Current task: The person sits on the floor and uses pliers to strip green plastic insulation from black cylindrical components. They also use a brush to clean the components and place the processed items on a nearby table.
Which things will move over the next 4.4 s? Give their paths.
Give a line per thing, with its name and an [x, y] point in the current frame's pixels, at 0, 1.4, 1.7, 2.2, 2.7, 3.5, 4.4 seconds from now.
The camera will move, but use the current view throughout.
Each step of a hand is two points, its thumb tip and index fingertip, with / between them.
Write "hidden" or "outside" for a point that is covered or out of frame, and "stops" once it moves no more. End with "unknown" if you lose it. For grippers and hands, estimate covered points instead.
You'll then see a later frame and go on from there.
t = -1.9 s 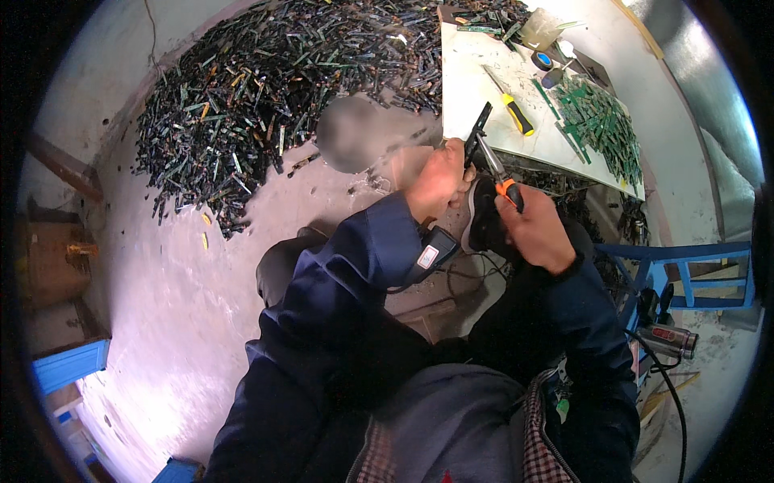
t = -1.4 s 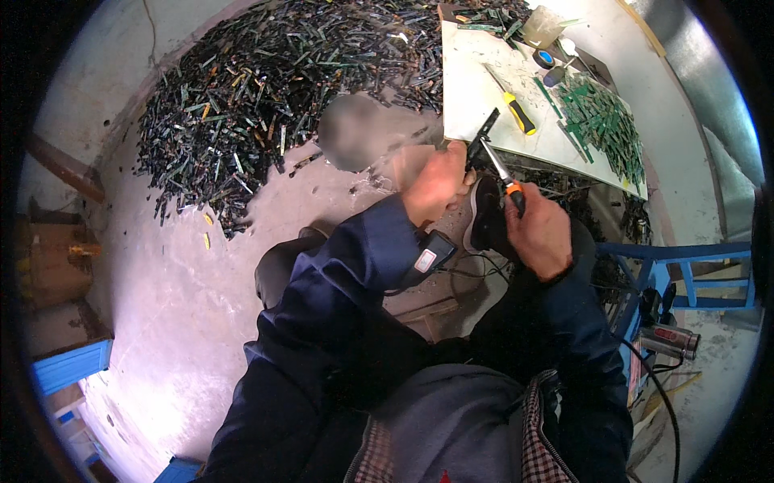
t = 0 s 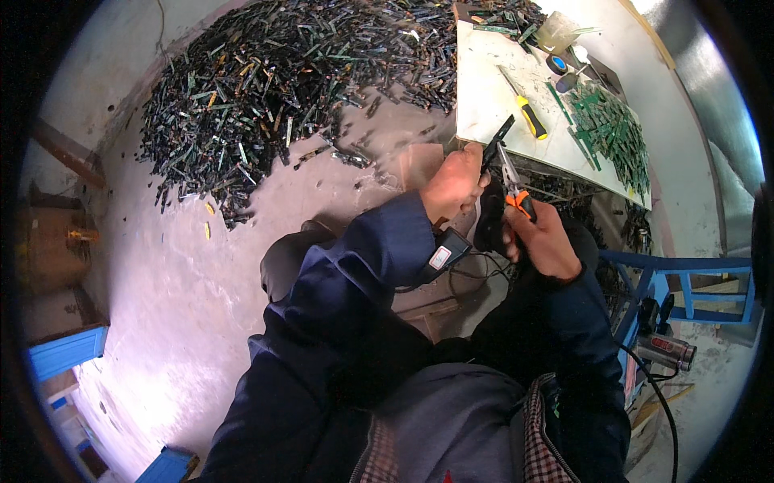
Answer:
orange and black needle-nose pliers: [515, 196] [513, 203] [528, 185] [514, 188] [511, 193] [511, 193] [521, 189]
black strip component with green circuit board: [495, 142] [510, 126] [503, 134] [495, 134] [495, 132] [499, 140] [497, 141]
left hand: [479, 150]/[481, 182] [495, 141]/[491, 175] [482, 145]/[483, 176] [477, 148]/[478, 174] [476, 145]/[477, 174] [479, 152]/[479, 175] [480, 146]/[479, 172]
right hand: [507, 213]/[507, 221] [524, 218]/[500, 239] [520, 199]/[533, 198] [505, 206]/[512, 208] [500, 211]/[497, 219] [507, 214]/[498, 218] [510, 209]/[503, 223]

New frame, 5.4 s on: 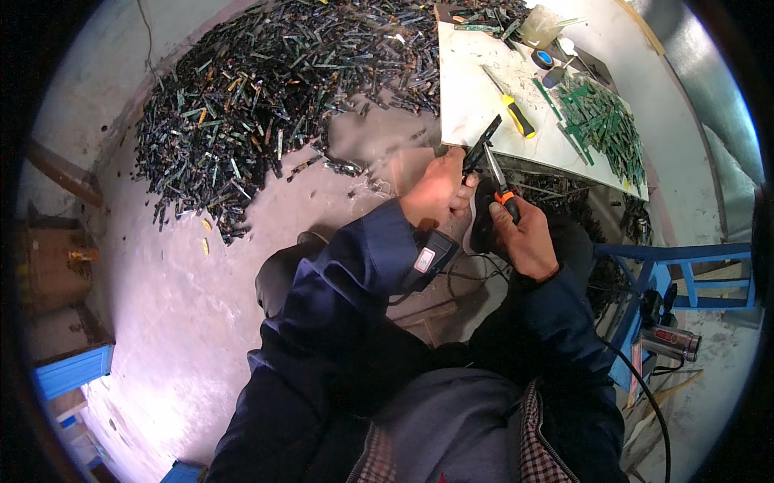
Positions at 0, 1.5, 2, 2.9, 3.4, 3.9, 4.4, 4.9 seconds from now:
orange and black needle-nose pliers: [503, 193] [512, 212] [508, 216] [508, 236] [547, 225] [547, 211] stops
black strip component with green circuit board: [479, 145] [472, 162] [497, 153] [508, 155] [504, 164] [506, 173] stops
left hand: [464, 153]/[464, 179] [481, 143]/[449, 176] [466, 124]/[466, 173] [468, 128]/[458, 183] [488, 131]/[469, 195] [497, 140]/[483, 197] [495, 149]/[480, 199] [498, 151]/[481, 202]
right hand: [492, 208]/[497, 215] [514, 231]/[530, 232] [514, 223]/[497, 245] [505, 257]/[502, 243] [546, 255]/[554, 223] [564, 233]/[567, 212] [567, 237]/[569, 215] [571, 230]/[570, 211]

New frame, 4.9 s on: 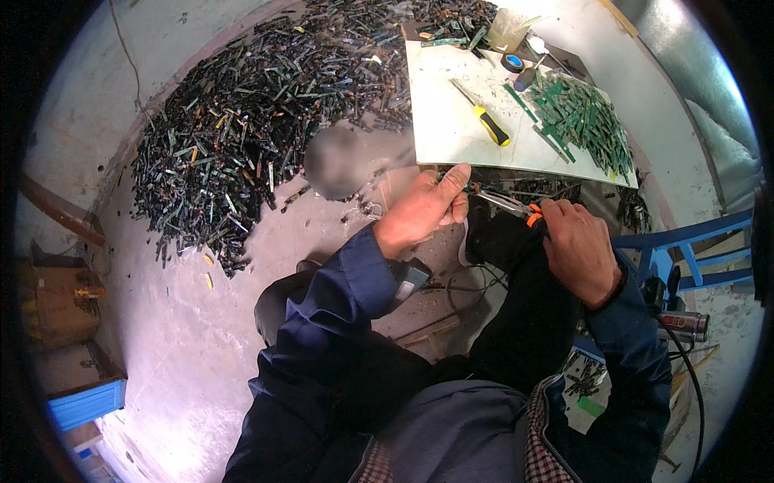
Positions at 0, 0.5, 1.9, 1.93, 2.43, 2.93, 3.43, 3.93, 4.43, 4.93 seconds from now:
orange and black needle-nose pliers: [531, 214] [531, 217] [519, 247] [521, 245] [519, 228] [489, 240] [476, 239] [463, 233] [459, 226] [467, 211]
black strip component with green circuit board: [480, 190] [479, 193] [476, 226] [477, 224] [476, 202] [461, 189] [475, 172] [468, 154] [453, 146] [449, 149]
left hand: [468, 165]/[458, 218] [470, 167]/[458, 222] [472, 189]/[459, 224] [471, 190]/[458, 224] [458, 186]/[450, 212] [445, 171]/[445, 194] [438, 163]/[444, 184] [441, 149]/[433, 182] [429, 145]/[428, 178] [424, 155]/[432, 177]
right hand: [554, 232]/[551, 214] [550, 236]/[550, 219] [526, 267]/[533, 260] [530, 264]/[537, 256] [532, 247]/[536, 235] [480, 260]/[481, 273] [486, 250]/[467, 270] [477, 243]/[445, 267] [463, 237]/[443, 260] [461, 228]/[473, 224]

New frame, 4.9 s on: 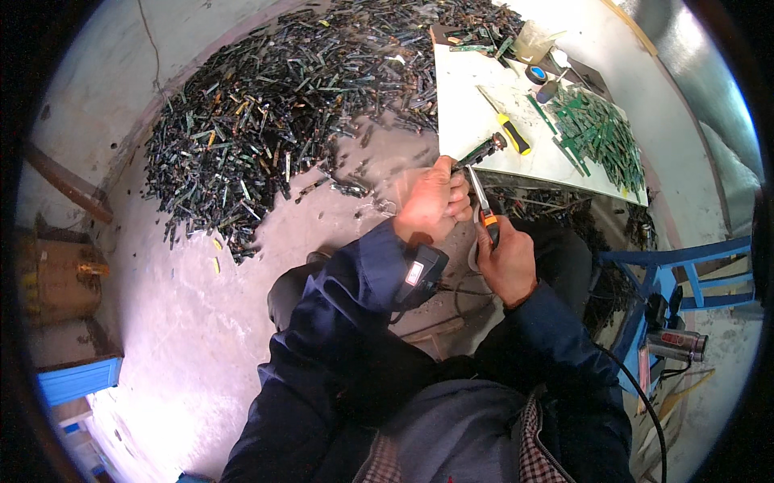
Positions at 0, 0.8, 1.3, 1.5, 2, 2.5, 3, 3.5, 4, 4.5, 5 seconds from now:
orange and black needle-nose pliers: [487, 215] [512, 245] [502, 248] [495, 246] [521, 223] [512, 217] [480, 270] [504, 247] [490, 225] [490, 215] [491, 219]
black strip component with green circuit board: [476, 153] [496, 179] [485, 177] [479, 180] [492, 178] [486, 167] [489, 174] [477, 153] [480, 161] stops
left hand: [452, 157]/[457, 179] [477, 163]/[471, 197] [474, 171]/[467, 194] [474, 180]/[472, 195] [458, 146]/[464, 193] [464, 152]/[452, 197] [462, 164]/[468, 192] [461, 160]/[455, 184] [452, 153]/[458, 188] [465, 161]/[469, 187] [473, 179]/[474, 193]
right hand: [480, 230]/[492, 228] [520, 254]/[503, 270] [514, 257]/[492, 268] [502, 257]/[485, 269] [518, 241]/[532, 246] [506, 237]/[522, 242] [481, 290]/[472, 296] [496, 263]/[488, 270] [492, 237]/[473, 252] [491, 218]/[466, 238] [487, 226]/[469, 242]

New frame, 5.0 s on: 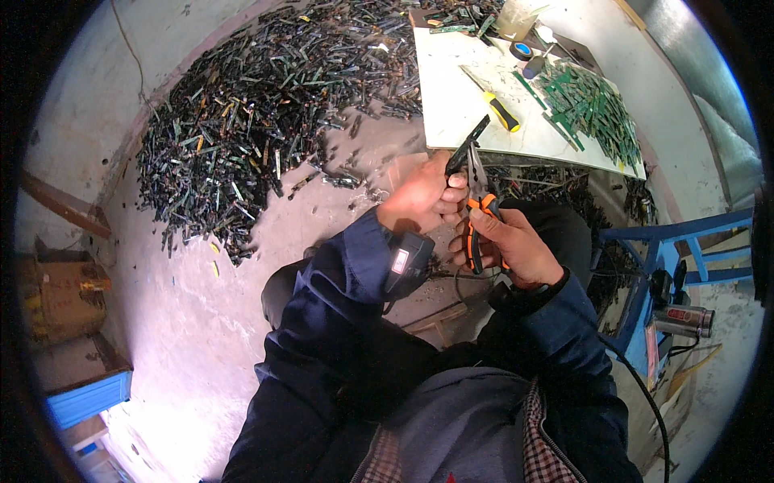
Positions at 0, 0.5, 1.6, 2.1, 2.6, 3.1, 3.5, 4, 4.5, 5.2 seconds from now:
orange and black needle-nose pliers: [480, 199] [481, 200] [507, 212] [499, 197] [502, 216] [491, 258] [502, 226] [508, 213] [501, 212] [519, 224]
black strip component with green circuit board: [467, 145] [469, 147] hidden [471, 151] [481, 160] [473, 191] [501, 157] [504, 143] stops
left hand: [458, 160]/[460, 174] [456, 157]/[462, 170] [445, 143]/[456, 166] [457, 150]/[448, 182] [463, 144]/[460, 184] [458, 141]/[452, 181] [476, 147]/[474, 187] [477, 145]/[472, 186] [469, 143]/[467, 189] [475, 148]/[465, 195]
right hand: [476, 207]/[460, 225] [487, 206]/[462, 228] [495, 223]/[500, 238] [497, 222]/[508, 220] [492, 236]/[496, 248] [502, 266]/[479, 285] [516, 229]/[485, 257] [530, 214]/[494, 244] [488, 227]/[486, 242] [520, 238]/[496, 252]

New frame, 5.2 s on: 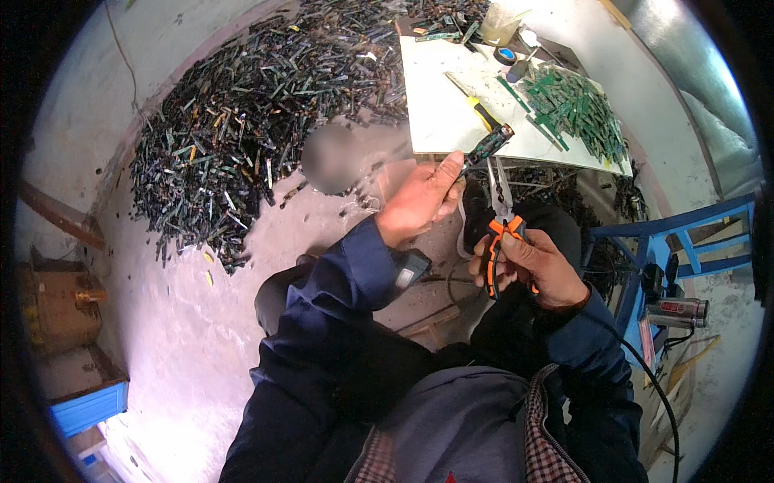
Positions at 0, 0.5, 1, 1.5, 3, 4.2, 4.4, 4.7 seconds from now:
orange and black needle-nose pliers: [504, 222] [503, 227] [537, 212] [533, 199] [522, 211] [507, 233] [514, 227] [513, 212]
black strip component with green circuit board: [484, 149] [496, 159] [491, 156] [490, 159] [490, 170] [500, 169] [484, 178] [470, 181]
left hand: [459, 151]/[452, 197] [468, 159]/[454, 203] [465, 159]/[452, 201] [466, 167]/[451, 191] [477, 179]/[455, 198] [471, 166]/[462, 206] [457, 157]/[451, 202] [464, 161]/[456, 204]
right hand: [505, 236]/[483, 251] [514, 236]/[479, 261] [533, 236]/[545, 226] [546, 224]/[552, 202] [528, 234]/[540, 229] [492, 254]/[495, 266] [508, 248]/[514, 248] [520, 232]/[530, 222]

